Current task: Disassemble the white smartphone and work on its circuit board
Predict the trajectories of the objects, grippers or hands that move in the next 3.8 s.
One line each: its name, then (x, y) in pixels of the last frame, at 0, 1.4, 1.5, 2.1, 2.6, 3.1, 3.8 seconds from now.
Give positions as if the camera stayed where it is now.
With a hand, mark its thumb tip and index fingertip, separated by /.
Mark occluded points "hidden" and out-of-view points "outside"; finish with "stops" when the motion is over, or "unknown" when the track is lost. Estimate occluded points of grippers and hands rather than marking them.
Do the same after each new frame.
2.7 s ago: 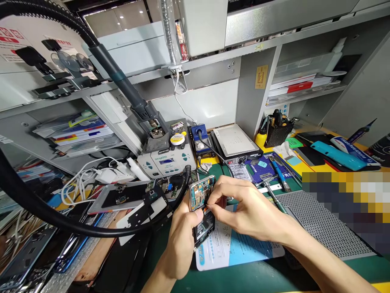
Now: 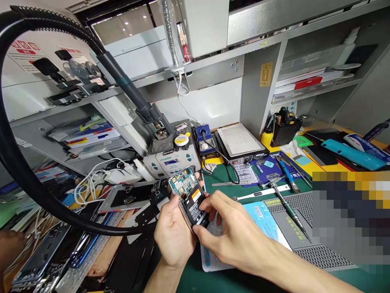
opened white smartphone: (190, 201) (190, 200) (192, 200) (194, 201) (197, 201) (203, 204) (201, 208)
left hand: (178, 189)/(196, 178) (190, 199)/(187, 177) (191, 199)/(187, 177) (178, 182)/(196, 172) (205, 195)/(203, 179) (217, 204)/(214, 188) (202, 209)/(198, 202)
right hand: (202, 227)/(202, 215) (204, 223)/(198, 224) (206, 221)/(203, 226) (219, 194)/(224, 200) (222, 185)/(228, 191) (214, 199)/(206, 190) (215, 202)/(210, 204)

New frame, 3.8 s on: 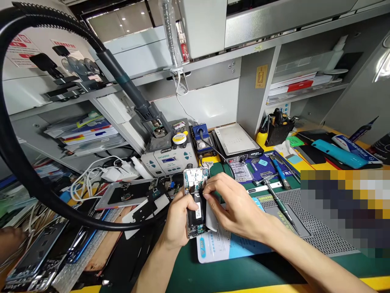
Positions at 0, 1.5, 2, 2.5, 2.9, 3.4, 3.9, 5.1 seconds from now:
opened white smartphone: (197, 203) (200, 203) (202, 209) (195, 200) (184, 194) (177, 192) (182, 190) (183, 190)
black phone battery: (197, 208) (201, 209) (203, 216) (196, 206) (185, 198) (179, 196) (182, 199) (196, 201)
left hand: (198, 204)/(195, 197) (211, 207)/(212, 185) (199, 187)/(214, 178) (180, 175)/(200, 170) (169, 172)/(190, 168) (163, 170)/(186, 166) (166, 179)/(187, 172) (165, 189)/(189, 179)
right hand: (211, 197)/(207, 199) (205, 199)/(199, 185) (208, 193)/(205, 198) (208, 209)/(203, 210) (211, 224)/(204, 227) (216, 235)/(204, 241) (219, 209)/(212, 200) (206, 202)/(211, 215)

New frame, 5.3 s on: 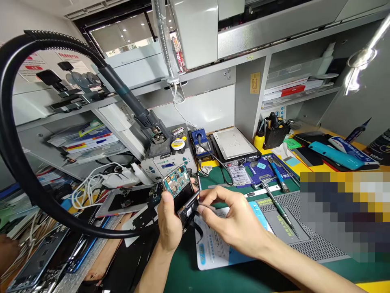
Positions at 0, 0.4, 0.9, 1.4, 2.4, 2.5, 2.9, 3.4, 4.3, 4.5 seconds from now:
opened white smartphone: (182, 196) (184, 195) (180, 195) (175, 195) (184, 199) (185, 201) (186, 202) (191, 200) (199, 200) (200, 200)
black phone battery: (190, 208) (188, 206) (212, 177) (209, 247) (215, 233) (216, 235) stops
right hand: (202, 208)/(205, 212) (209, 201)/(195, 210) (221, 182)/(215, 175) (229, 242)/(205, 234) (227, 251)/(205, 212) (228, 251)/(205, 214) (226, 250)/(201, 217) (222, 182)/(220, 188) (212, 226)/(204, 229) (213, 227)/(205, 230)

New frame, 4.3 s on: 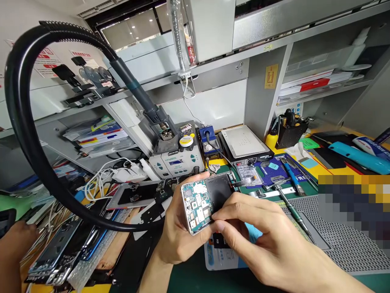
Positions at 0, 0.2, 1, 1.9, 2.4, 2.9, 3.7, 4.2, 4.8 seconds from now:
opened white smartphone: (210, 200) (211, 200) (213, 202) (221, 209) (221, 209) (217, 202) (208, 195) (214, 198) (221, 203)
left hand: (219, 224)/(202, 178) (218, 226)/(202, 178) (220, 228)/(205, 180) (228, 230)/(219, 184) (230, 236)/(221, 184) (224, 227)/(211, 181) unknown
right hand: (224, 229)/(215, 231) (226, 230)/(217, 232) (228, 228)/(216, 231) (234, 231)/(235, 232) (236, 232)/(233, 233) (238, 228)/(229, 227) (218, 224)/(213, 234) (224, 226)/(224, 239) (232, 226)/(232, 237)

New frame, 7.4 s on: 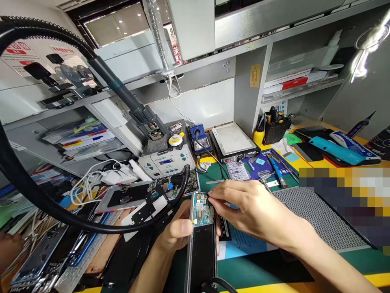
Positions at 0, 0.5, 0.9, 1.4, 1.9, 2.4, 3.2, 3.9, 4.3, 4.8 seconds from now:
opened white smartphone: (202, 243) (202, 241) (194, 242) (184, 239) (188, 231) (190, 236) (190, 240) (191, 242) (193, 241) (187, 221)
left hand: (194, 226)/(225, 222) (189, 215)/(220, 213) unknown
right hand: (214, 204)/(210, 205) (212, 198)/(210, 204) (215, 195)/(209, 199) (211, 192)/(207, 195) (211, 191)/(208, 196) (214, 190)/(213, 198) (212, 189)/(214, 200) (211, 188)/(212, 199) (213, 188)/(211, 195) (257, 141)/(252, 147)

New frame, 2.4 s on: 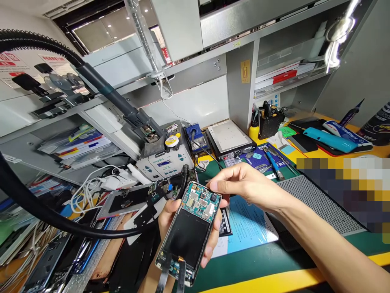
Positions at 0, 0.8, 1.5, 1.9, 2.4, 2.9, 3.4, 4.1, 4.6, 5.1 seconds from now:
opened white smartphone: (189, 233) (189, 238) (191, 239) (193, 238) (187, 220) (173, 204) (169, 206) (166, 205) (168, 208) (176, 211)
flat metal pry tool: (218, 178) (218, 178) (218, 178) (218, 178) (218, 178) (218, 178) (218, 178) (218, 177) (230, 179) (249, 146)
left hand: (185, 200)/(222, 196) (180, 203)/(224, 206) unknown
right hand: (211, 187)/(210, 195) (208, 186)/(212, 197) (207, 186)/(210, 196) (209, 185)/(209, 193) (249, 136)/(246, 142) (287, 166)/(286, 170) (277, 181)/(276, 186) (231, 177)/(231, 172) (243, 186)/(245, 189) (206, 180)/(211, 174)

